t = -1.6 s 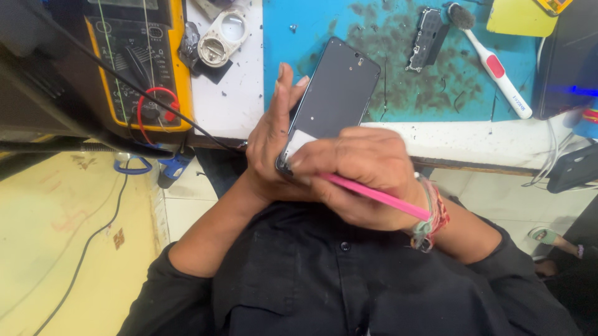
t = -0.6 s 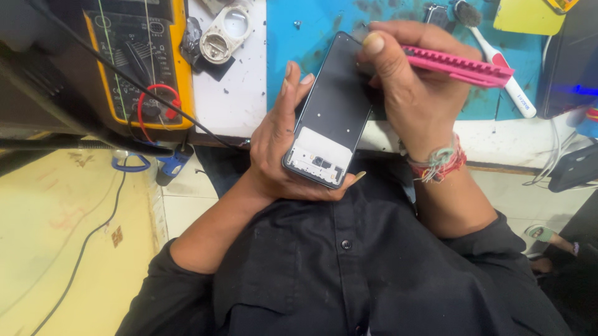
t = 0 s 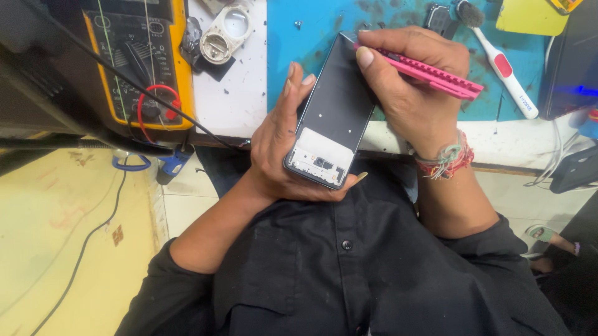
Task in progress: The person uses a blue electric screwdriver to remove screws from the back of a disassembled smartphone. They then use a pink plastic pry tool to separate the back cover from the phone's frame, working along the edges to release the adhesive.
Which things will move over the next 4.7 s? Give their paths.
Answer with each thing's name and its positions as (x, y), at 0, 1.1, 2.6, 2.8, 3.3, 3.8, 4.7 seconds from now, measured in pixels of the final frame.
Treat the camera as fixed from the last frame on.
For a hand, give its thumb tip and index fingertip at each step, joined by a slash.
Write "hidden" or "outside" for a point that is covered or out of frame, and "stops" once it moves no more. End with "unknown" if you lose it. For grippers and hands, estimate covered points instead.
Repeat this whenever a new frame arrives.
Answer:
pink utility knife: (414, 68) (404, 93) (378, 175) (368, 218) (412, 73) (459, 76) (440, 89)
left hand: (360, 178)/(289, 80) (358, 174)/(286, 78) (357, 178)/(283, 84) (351, 169)/(283, 75) (365, 171)/(291, 83) (359, 169)/(306, 93) (328, 183)/(297, 112)
right hand: (366, 55)/(365, 39) (350, 72)/(351, 62) (321, 161)/(316, 144) (310, 194)/(303, 180) (371, 54)/(368, 38) (420, 39)/(437, 18) (391, 68)/(393, 61)

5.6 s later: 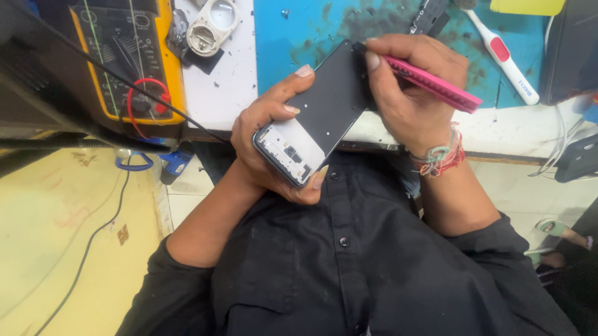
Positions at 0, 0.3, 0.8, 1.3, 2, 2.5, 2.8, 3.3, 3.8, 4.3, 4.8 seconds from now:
black smartphone frame: (324, 114) (324, 114) (323, 112) (428, 65) (385, 85) stops
pink utility knife: (423, 79) (425, 82) (457, 82) (530, 97) (462, 104) hidden hidden hidden hidden hidden (460, 152)
left hand: (326, 168)/(287, 109) (328, 167)/(288, 110) (337, 173)/(294, 114) (384, 213)/(366, 150) (331, 130)/(306, 72) (335, 122)/(306, 59) (331, 120)/(308, 57) (327, 118)/(310, 57) (328, 116)/(311, 54) (333, 111)/(312, 55) (348, 139)/(337, 101)
right hand: (369, 52)/(373, 41) (376, 57)/(375, 51) (418, 49)/(429, 18) (466, 76)/(492, 46) (449, 100)/(480, 60) (349, 108)/(339, 98) (344, 109)/(337, 102) (339, 111)/(335, 102) (341, 108)/(336, 100) (341, 122)/(330, 114) (536, 134)/(486, 141)

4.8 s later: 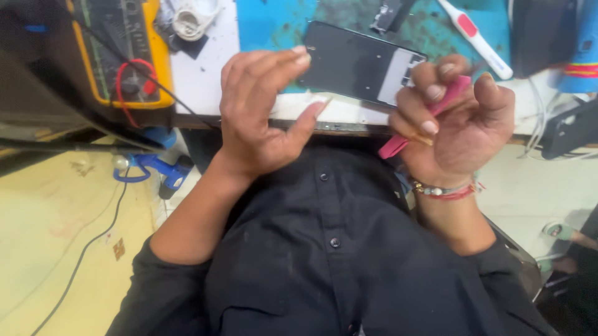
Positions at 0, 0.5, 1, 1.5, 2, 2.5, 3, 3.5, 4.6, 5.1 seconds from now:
pink utility knife: (432, 112) (422, 122) (469, 116) (471, 120) (422, 148) (396, 152) (355, 60) hidden hidden hidden
left hand: (325, 105)/(307, 61) (384, 166)/(395, 143) (373, 178)/(370, 134) (378, 168)/(385, 131) (366, 165)/(385, 117) (357, 151)/(356, 134) (322, 104)/(283, 10) (318, 100)/(275, 7) stops
right hand: (497, 84)/(453, 97) (463, 111)/(440, 132) (515, 106)/(480, 106) (505, 113)/(477, 89) (408, 143)/(395, 134) (385, 140)/(368, 125) (342, 59)/(347, 35) (332, 37)/(320, 29) (330, 32)/(321, 26) (331, 40)/(318, 30)

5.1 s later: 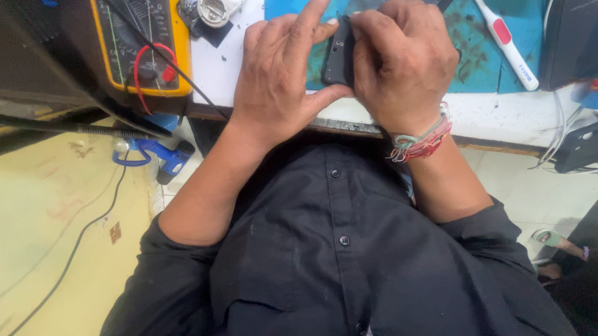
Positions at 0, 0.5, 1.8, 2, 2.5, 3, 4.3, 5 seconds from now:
black smartphone frame: (385, 58) (385, 58) (385, 58) (385, 58) (385, 58) (385, 58) (385, 58) (403, 73)
pink utility knife: hidden hidden hidden hidden hidden (400, 79) (475, 59) hidden
left hand: (350, 96)/outside (347, 97)/outside (341, 96)/(306, 2) (343, 95)/(310, 1) (335, 94)/(314, 3) (344, 94)/(317, 3) (348, 94)/(346, 30) (383, 103)/(428, 22)
right hand: (371, 37)/(361, 26) (368, 38)/(355, 33) (362, 57)/(349, 52) (357, 66)/(349, 61) (350, 78)/(341, 70) (347, 95)/(336, 79) (437, 115)/(405, 100) (492, 113)/(497, 102)

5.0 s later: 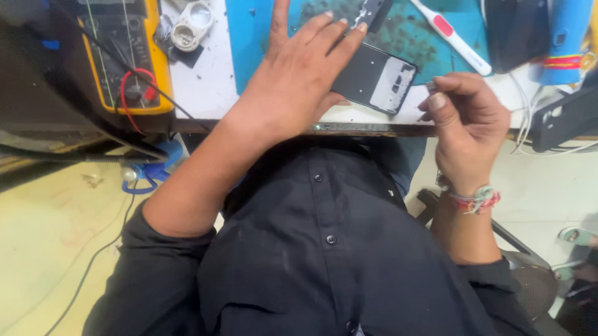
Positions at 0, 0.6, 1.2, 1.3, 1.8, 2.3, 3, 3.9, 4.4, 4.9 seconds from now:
black smartphone frame: (358, 73) (340, 38) (316, 68) (313, 68) (313, 68) (314, 66) (315, 66) (318, 66) (323, 70) (323, 67)
pink utility knife: hidden hidden (345, 43) hidden hidden hidden (327, 15) hidden hidden hidden
left hand: (341, 100)/(358, 24) (333, 66)/(326, 46) (271, 53)/(328, 51) (273, 56)/(322, 51) (276, 58)/(323, 59) (273, 55)/(312, 49) (276, 56)/(325, 58) (277, 57)/(317, 48) (281, 60)/(317, 49) (279, 55)/(322, 53)
right hand: (434, 94)/(438, 83) (452, 86)/(446, 92) (332, 42)/(328, 20) (317, 24)/(313, 16) (302, 6)/(299, 2) (312, 88)/(291, 81) (310, 12)/(307, 0) (296, 48)/(295, 46) (307, 52)/(297, 44) (303, 106)/(293, 96)

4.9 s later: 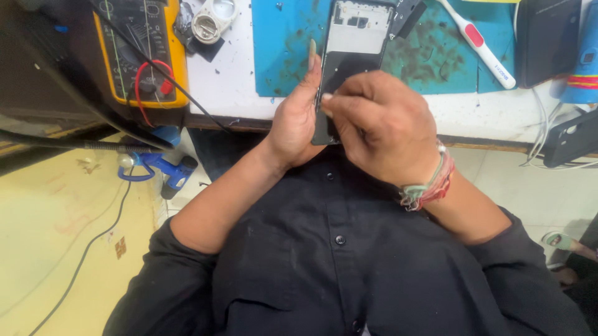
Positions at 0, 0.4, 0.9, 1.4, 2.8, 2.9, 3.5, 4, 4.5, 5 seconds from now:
black smartphone frame: (353, 72) (352, 71) (353, 74) (355, 74) (355, 72) (355, 74) (354, 74) (336, 43) (316, 36) (341, 37)
pink utility knife: hidden hidden (378, 138) hidden hidden hidden hidden (368, 136) (355, 159) (385, 142)
left hand: (310, 57)/(356, 58) (310, 55)/(366, 65) (309, 58)/(366, 64) (314, 61)/(360, 64) (317, 62)/(348, 51) (319, 67)/(350, 48) (318, 60)/(368, 63) (291, 44)/(352, 39) (277, 44)/(336, 21) (296, 38)/(351, 25)
right hand: (334, 114)/(326, 104) (335, 125)/(322, 112) (332, 143)/(319, 133) (340, 120)/(326, 110) (346, 88)/(340, 80) (356, 57)/(351, 50) (344, 149)/(336, 133) (335, 112)/(362, 65) (331, 122)/(344, 82) (346, 143)/(327, 126)

